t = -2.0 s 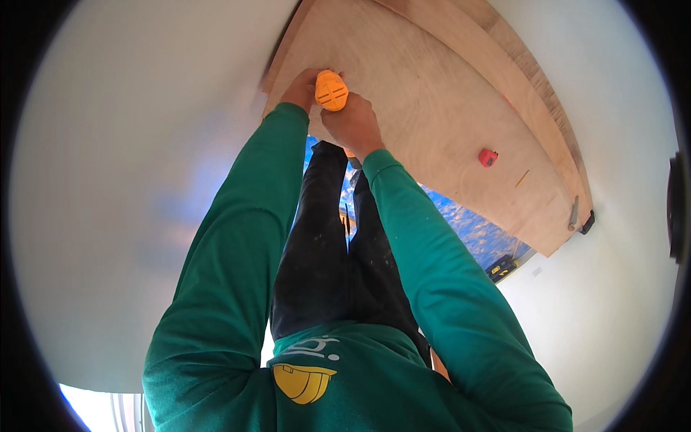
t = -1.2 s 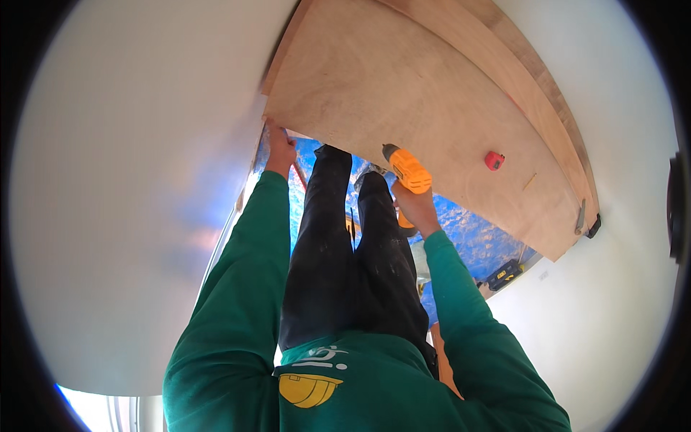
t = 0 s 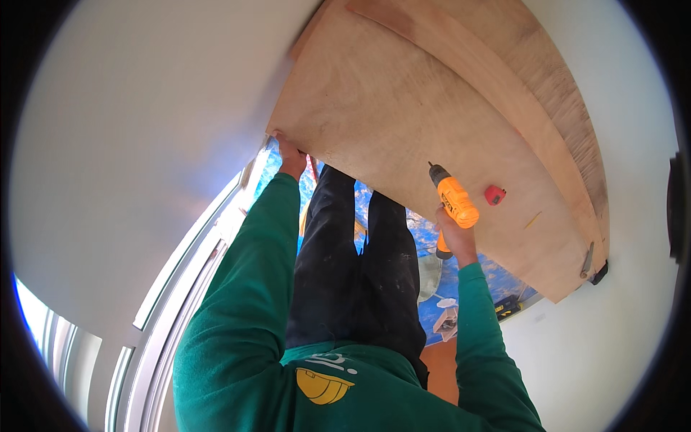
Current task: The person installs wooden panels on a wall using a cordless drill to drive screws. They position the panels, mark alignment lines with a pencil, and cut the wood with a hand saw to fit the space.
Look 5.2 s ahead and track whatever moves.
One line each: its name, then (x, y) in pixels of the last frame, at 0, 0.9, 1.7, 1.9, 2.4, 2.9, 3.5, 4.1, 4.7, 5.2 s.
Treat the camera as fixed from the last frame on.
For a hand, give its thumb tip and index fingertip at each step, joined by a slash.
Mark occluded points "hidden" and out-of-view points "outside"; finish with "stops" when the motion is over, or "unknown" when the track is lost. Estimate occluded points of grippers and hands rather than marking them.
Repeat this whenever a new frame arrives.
orange cordless drill: (455, 201) (442, 176) (435, 165) (432, 147) (432, 115) (431, 113) (440, 99) (425, 85) (399, 49) (392, 43)
small dark screw: hidden hidden (325, 120) (376, 89) (390, 77) (389, 78) (391, 74) (388, 61) hidden hidden
left hand: (272, 130)/(289, 128) (279, 135)/(296, 133) (321, 108)/(328, 109) (370, 79)/(376, 82) (382, 67)/(390, 67) (382, 71)/(390, 71) (385, 66)/(393, 64) (387, 57)/(392, 55) (373, 44)/(378, 40) (374, 42)/(379, 38)
right hand: (439, 211)/(439, 207) (426, 187)/(426, 182) (416, 177)/(417, 174) (409, 158)/(410, 153) (407, 128)/(408, 123) (406, 126)/(406, 121) (418, 110)/(421, 103) (412, 100)/(417, 98) (394, 69)/(399, 64) (387, 62)/(390, 59)

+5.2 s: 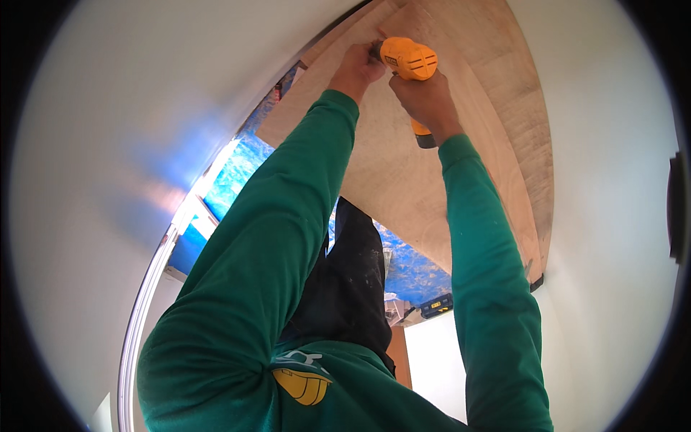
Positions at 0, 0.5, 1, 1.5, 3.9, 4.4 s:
orange cordless drill: (408, 59) (401, 60) (397, 61) (392, 59) hidden (408, 339)
left hand: (373, 41)/(379, 39) (371, 53)/(377, 52) (317, 112)/(286, 89) (318, 111)/(285, 86) (460, 279)/(458, 271) (459, 298)/(456, 293)
right hand: (398, 78)/(400, 74) (395, 78)/(395, 67) (397, 79)/(397, 72) (397, 78)/(397, 71) (361, 323)/(358, 322) (408, 337)/(405, 336)

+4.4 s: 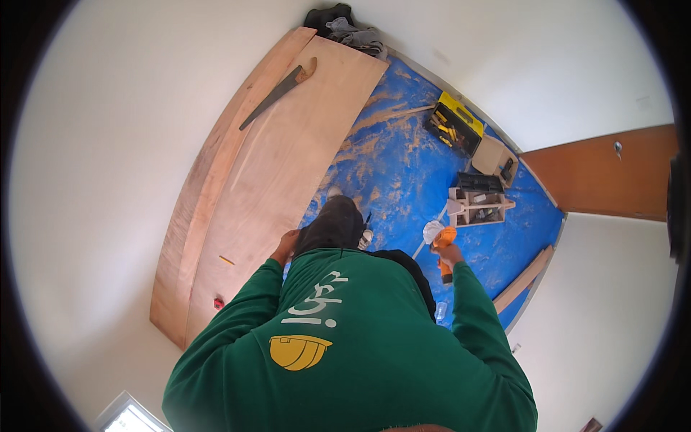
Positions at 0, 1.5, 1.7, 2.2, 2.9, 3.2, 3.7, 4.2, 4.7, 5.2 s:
orange cordless drill: (444, 242) (363, 44) (356, 47) stops
left hand: (303, 228)/(306, 229) (386, 69)/(387, 77) (391, 76)/(394, 84) (378, 85)/(382, 92) (383, 92)/(383, 97) (383, 92)/(383, 97) (383, 94)/(383, 99) (381, 94)/(382, 99) (372, 85)/(375, 87) (347, 72)/(350, 66)
right hand: (431, 250)/(435, 251) (371, 47)/(370, 49) (364, 52)/(363, 54) (361, 55)/(360, 57) (354, 53)/(358, 55) (352, 54)/(354, 56) (352, 55)/(353, 56) (355, 56)/(357, 57) stops

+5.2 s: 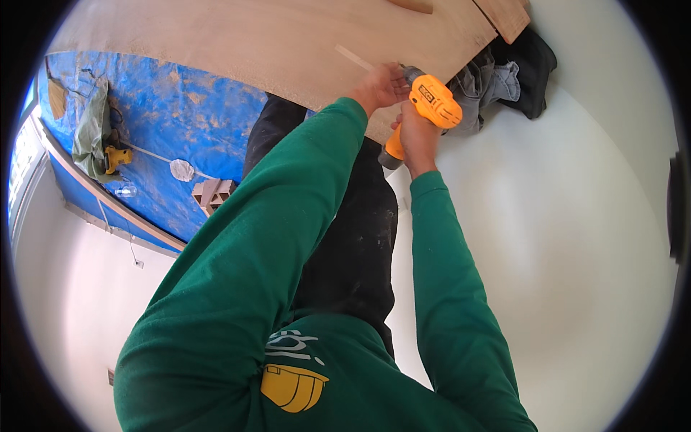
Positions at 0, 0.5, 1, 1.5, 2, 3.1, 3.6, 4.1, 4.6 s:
orange cordless drill: (433, 103) (433, 99) (435, 97) (436, 98) (436, 100) (406, 203) (384, 206) (387, 207) (396, 199)
large plywood panel: (248, 32) (248, 32) (248, 32) (248, 32) (248, 32) (248, 32) outside (230, 24) (190, 37)
left hand: (396, 62)/(408, 71) (395, 59)/(407, 64) (400, 59)/(408, 61) (398, 59)/(407, 62) (394, 56)/(404, 60) (309, 113)/(314, 113) (320, 103)/(327, 94) (296, 124)/(304, 113) (301, 128)/(305, 116)
right hand: (404, 105)/(407, 102) (403, 102)/(407, 97) (405, 101)/(410, 96) (408, 103)/(412, 98) (409, 107)/(410, 104) (404, 210)/(409, 201) (381, 215)/(390, 208) (384, 215)/(393, 209) (394, 209)/(400, 203)

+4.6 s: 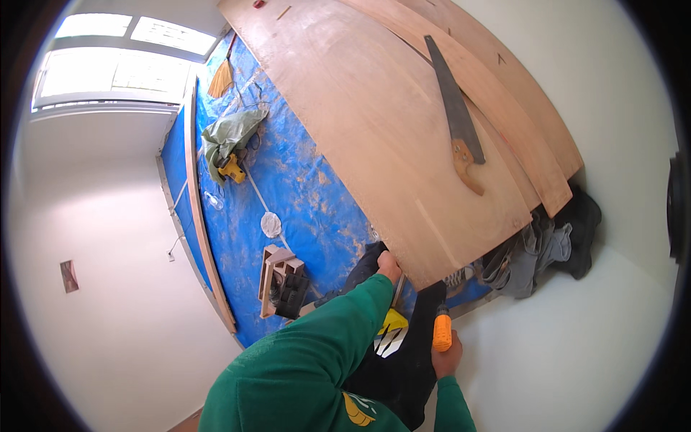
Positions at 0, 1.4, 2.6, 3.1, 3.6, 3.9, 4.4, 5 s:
orange cordless drill: (442, 330) (439, 312) (430, 304) (429, 302) (432, 304) stops
large plywood panel: (362, 124) (431, 187) (429, 183) (423, 179) (425, 174) (428, 178) (425, 185) (446, 202)
small dark screw: hidden hidden (393, 268) (392, 268) (387, 274) (389, 275) (390, 272) (426, 250)
left hand: (389, 248)/(396, 241) (395, 266)/(398, 266) (394, 267)/(397, 267) (393, 267)/(394, 269) (389, 270)/(390, 273) (391, 272)/(392, 275) (393, 270)/(393, 273) (427, 252)/(426, 254)
right hand: (436, 339)/(443, 335) (430, 304)/(429, 302) (420, 301)/(419, 300) (419, 300)/(419, 298) (422, 301)/(422, 298) (423, 302)/(421, 301) (424, 301)/(423, 300) (426, 304)/(431, 299)

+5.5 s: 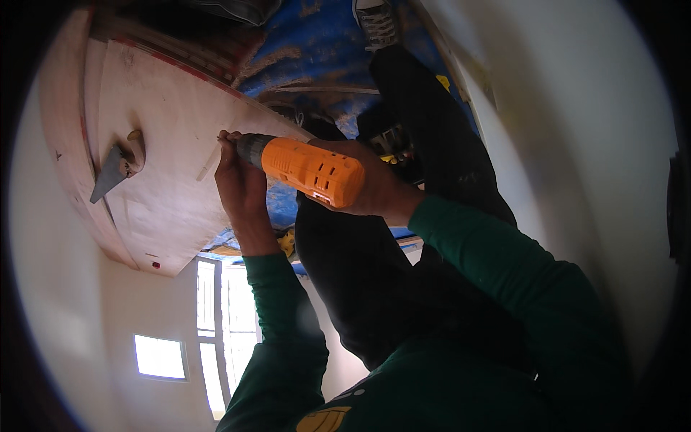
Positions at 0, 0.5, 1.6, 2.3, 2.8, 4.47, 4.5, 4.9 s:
orange cordless drill: (306, 170) (299, 172) (278, 185) (267, 190) (266, 196) (140, 117) (135, 124) (131, 119)
small dark screw: (225, 138) (224, 141) (200, 148) (191, 147) (191, 138) (176, 78) (172, 81) (176, 71)
left hand: (220, 141)/(226, 131) (217, 145)/(224, 139) (194, 148)/(197, 145) (185, 148)/(190, 141) (188, 138)/(194, 133) (176, 75)/(172, 59) (172, 76)/(166, 62) (172, 70)/(164, 58)
right hand: (305, 200)/(298, 167) (303, 199)/(301, 168) (284, 207)/(282, 172) (279, 200)/(274, 167) (280, 197)/(270, 165) (159, 149)/(161, 111) (153, 154)/(154, 118) (144, 138)/(151, 109)

